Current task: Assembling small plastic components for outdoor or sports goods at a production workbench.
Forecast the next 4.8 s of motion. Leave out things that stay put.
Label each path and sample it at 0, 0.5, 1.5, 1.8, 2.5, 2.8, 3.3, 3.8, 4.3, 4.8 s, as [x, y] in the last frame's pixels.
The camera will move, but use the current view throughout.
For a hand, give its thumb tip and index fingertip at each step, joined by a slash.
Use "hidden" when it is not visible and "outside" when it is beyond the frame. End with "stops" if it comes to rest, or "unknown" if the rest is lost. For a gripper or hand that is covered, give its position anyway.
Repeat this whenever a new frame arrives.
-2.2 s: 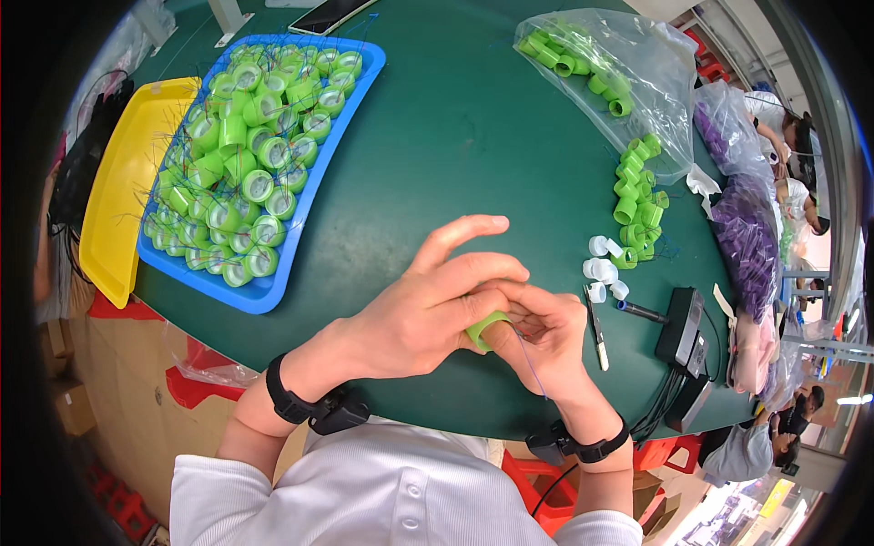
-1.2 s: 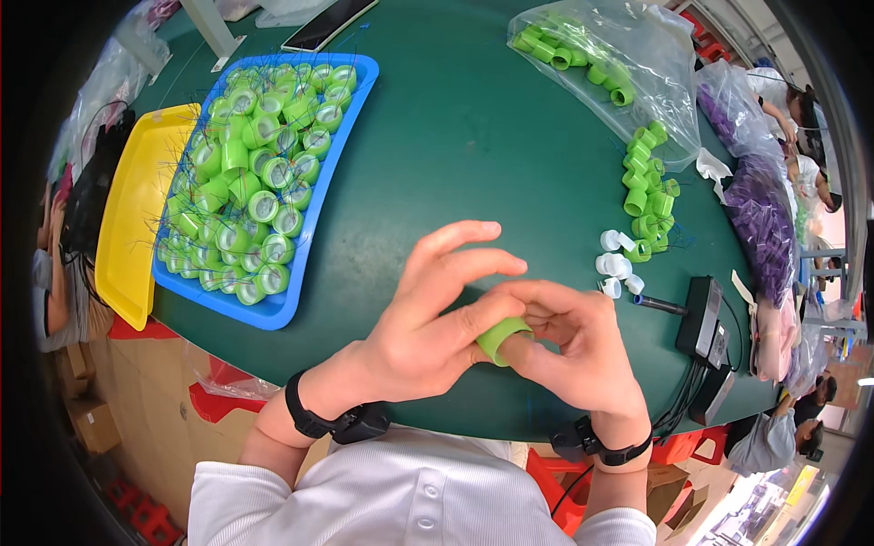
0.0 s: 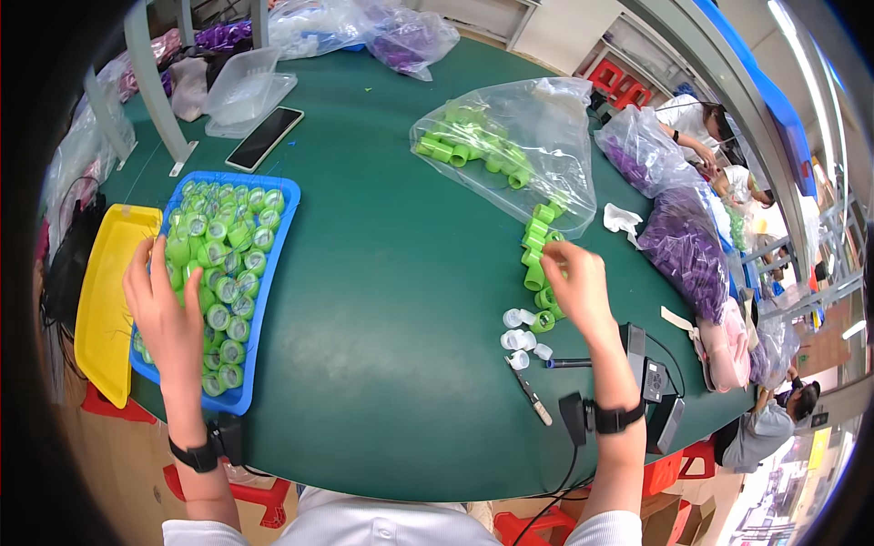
green plastic cap with wires: hidden hidden [425, 362] [415, 366] [485, 412] [511, 427] hidden hidden hidden hidden
white plastic insert: hidden hidden hidden hidden hidden hidden [500, 335] [394, 392] [385, 359] [392, 372]
left hand: [186, 273]/[161, 238] [331, 363]/[324, 337] [405, 384]/[421, 386] [407, 391]/[414, 396] [402, 393]/[397, 398] [479, 353]/[471, 346] [499, 347]/[492, 337] [410, 400]/[407, 372] [377, 372]/[395, 331] [384, 385]/[396, 345]
right hand: [542, 261]/[548, 252] [523, 239]/[528, 221] [401, 375]/[430, 338] [389, 377]/[424, 340] [419, 405]/[418, 396] [503, 399]/[499, 397] [526, 385]/[524, 385] [434, 400]/[430, 396] [428, 385]/[426, 380] [432, 383]/[417, 376]

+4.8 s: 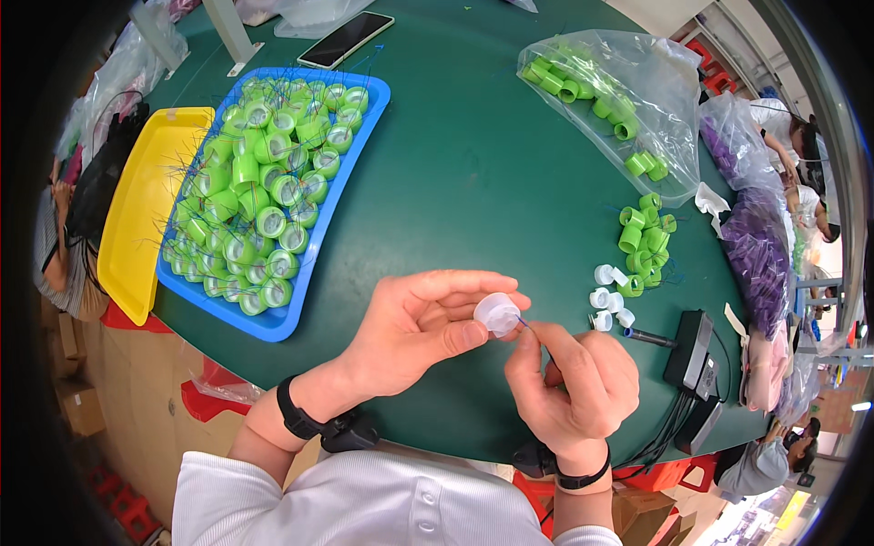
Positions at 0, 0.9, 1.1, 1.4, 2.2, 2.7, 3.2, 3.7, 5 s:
left hand: [488, 329]/[506, 282] [490, 345]/[512, 299] [490, 344]/[514, 301] [491, 350]/[513, 302] [498, 354]/[517, 304] [492, 349]/[516, 302] [493, 355]/[515, 305] [493, 341]/[512, 302] [494, 326]/[512, 282]
right hand: [540, 334]/[535, 325] [539, 345]/[541, 332] [536, 342]/[537, 333] [537, 343]/[538, 333] [536, 339]/[535, 336] [541, 342]/[544, 340] [532, 336]/[540, 335] [534, 339]/[537, 330] [526, 347]/[531, 339]

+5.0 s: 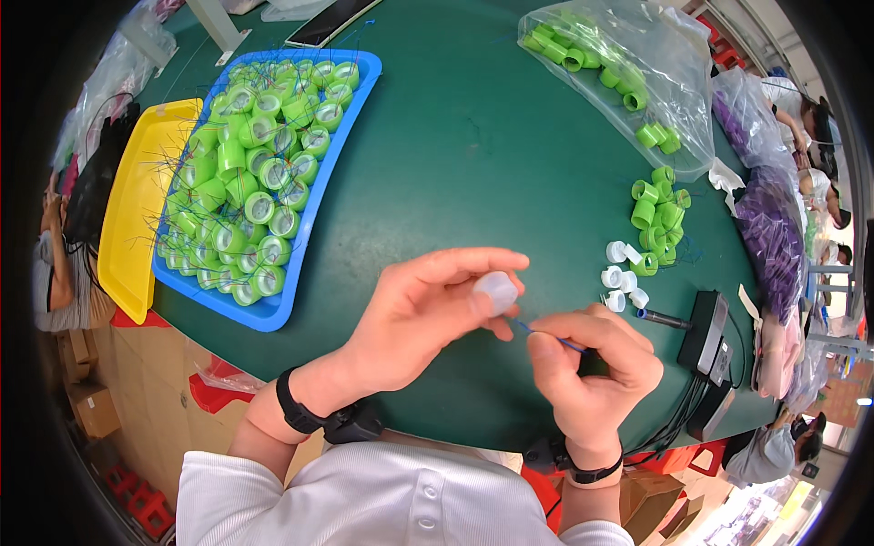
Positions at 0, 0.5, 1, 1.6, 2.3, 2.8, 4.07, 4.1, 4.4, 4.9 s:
green plastic cap with wires: hidden hidden hidden hidden hidden [557, 361] [521, 281] [521, 281] [513, 282] [528, 303]
white plastic insert: [494, 292] [474, 308] [499, 310] [500, 316] [501, 317] [499, 310] [482, 265] [481, 265] [483, 259] [495, 260]
left hand: [495, 310]/[516, 261] [498, 329]/[519, 305] [482, 314]/[522, 281] [488, 322]/[524, 286] [485, 325]/[526, 288] [490, 328]/[521, 278] [485, 279]/[480, 245] [484, 278]/[480, 246] [487, 270]/[484, 246] [484, 270]/[498, 255]
right hand: [532, 333]/[537, 326] [520, 341]/[526, 333] [534, 328]/[545, 322] [525, 323]/[538, 318] [531, 322]/[541, 315] [522, 319]/[536, 310] [506, 282]/[525, 240] [509, 284]/[529, 238] [522, 274]/[520, 259] [526, 283]/[522, 285]

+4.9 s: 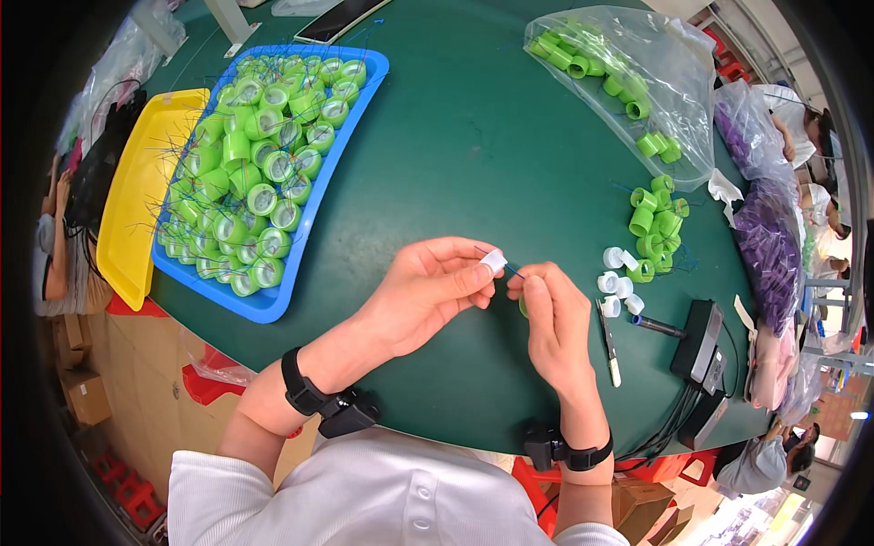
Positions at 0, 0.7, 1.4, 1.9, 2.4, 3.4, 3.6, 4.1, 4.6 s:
green plastic cap with wires: [524, 304] [534, 313] [526, 320] hidden hidden hidden [543, 315] [545, 309] [511, 275]
white plastic insert: [493, 261] [494, 268] [494, 269] [493, 267] [495, 276] [501, 283] [497, 277] [502, 295] [497, 314]
left hand: [482, 270]/[496, 256] [475, 271]/[500, 260] [472, 272]/[502, 259] [471, 266]/[501, 257] [475, 280]/[507, 263] [485, 287]/[512, 266] [473, 284]/[502, 268] [493, 315]/[510, 277] [500, 320]/[502, 290]
right hand: [523, 285]/[519, 286] [507, 305]/[521, 289] [515, 311]/[521, 301] [509, 303]/[519, 297] [528, 280]/[537, 286] [515, 285]/[526, 288] [514, 294]/[534, 283] [512, 298]/[531, 291] [500, 299]/[517, 286]

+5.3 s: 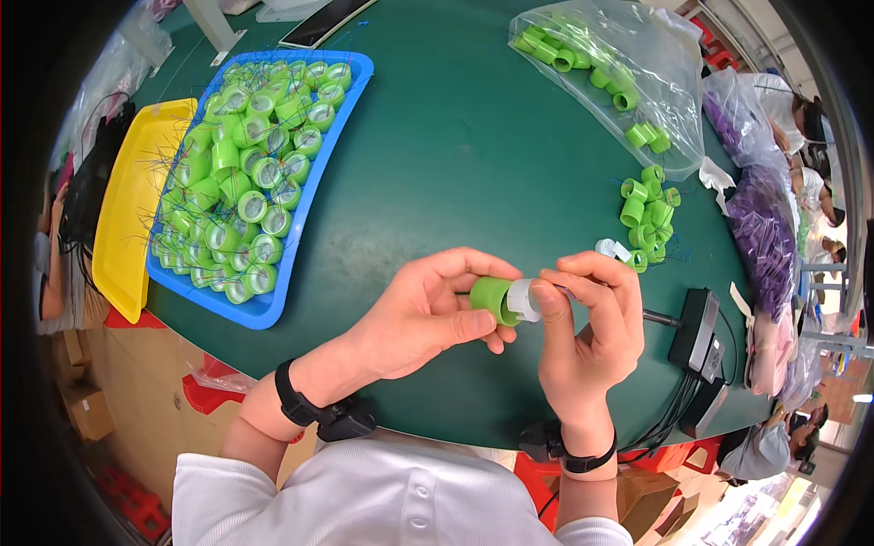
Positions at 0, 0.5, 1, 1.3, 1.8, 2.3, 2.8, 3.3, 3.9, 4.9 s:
green plastic cap with wires: [493, 300] [488, 299] [488, 314] [486, 321] [483, 296] [497, 291] [495, 296] [481, 287] [493, 297] [481, 306]
white plastic insert: [523, 300] [505, 306] [501, 324] [494, 329] [491, 300] hidden hidden hidden [495, 297] hidden
left hand: [493, 315]/[517, 273] [475, 306]/[507, 266] [468, 326]/[505, 283] [461, 331]/[500, 285] [490, 318]/[507, 257] [482, 306]/[499, 268] [492, 306]/[502, 277] [474, 306]/[505, 264] [506, 337]/[506, 264] [455, 309]/[469, 277]
right hand: [539, 283]/[552, 278] [523, 302]/[534, 286] [518, 307]/[527, 302] [513, 311]/[526, 307] [506, 308]/[516, 305] [495, 317]/[522, 320] [524, 295]/[538, 299] [491, 314]/[510, 321] [530, 307]/[555, 291] [480, 302]/[474, 273]

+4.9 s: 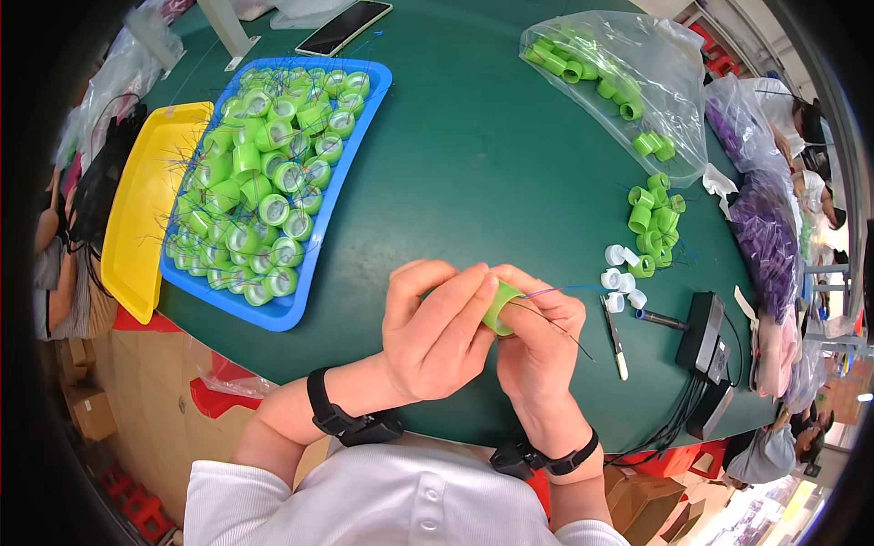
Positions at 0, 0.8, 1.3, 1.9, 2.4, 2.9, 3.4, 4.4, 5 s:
green plastic cap with wires: [501, 307] [516, 323] [522, 323] [512, 339] [505, 338] [522, 346] [510, 363] hidden hidden
left hand: [475, 310]/[491, 279] [500, 311]/[515, 282] [508, 327]/[519, 286] [510, 354]/[521, 317] [513, 365]/[513, 294] [495, 329]/[520, 315] [506, 393]/[509, 353] [266, 334]/[256, 338] [261, 302]/[252, 311]
right hand: [500, 303]/[494, 276] [513, 313]/[511, 277] [520, 317]/[514, 270] [512, 343]/[502, 301] [533, 397]/[515, 290] [518, 342]/[508, 297] [511, 347]/[490, 319] [321, 76]/[331, 71] [360, 70]/[371, 73]

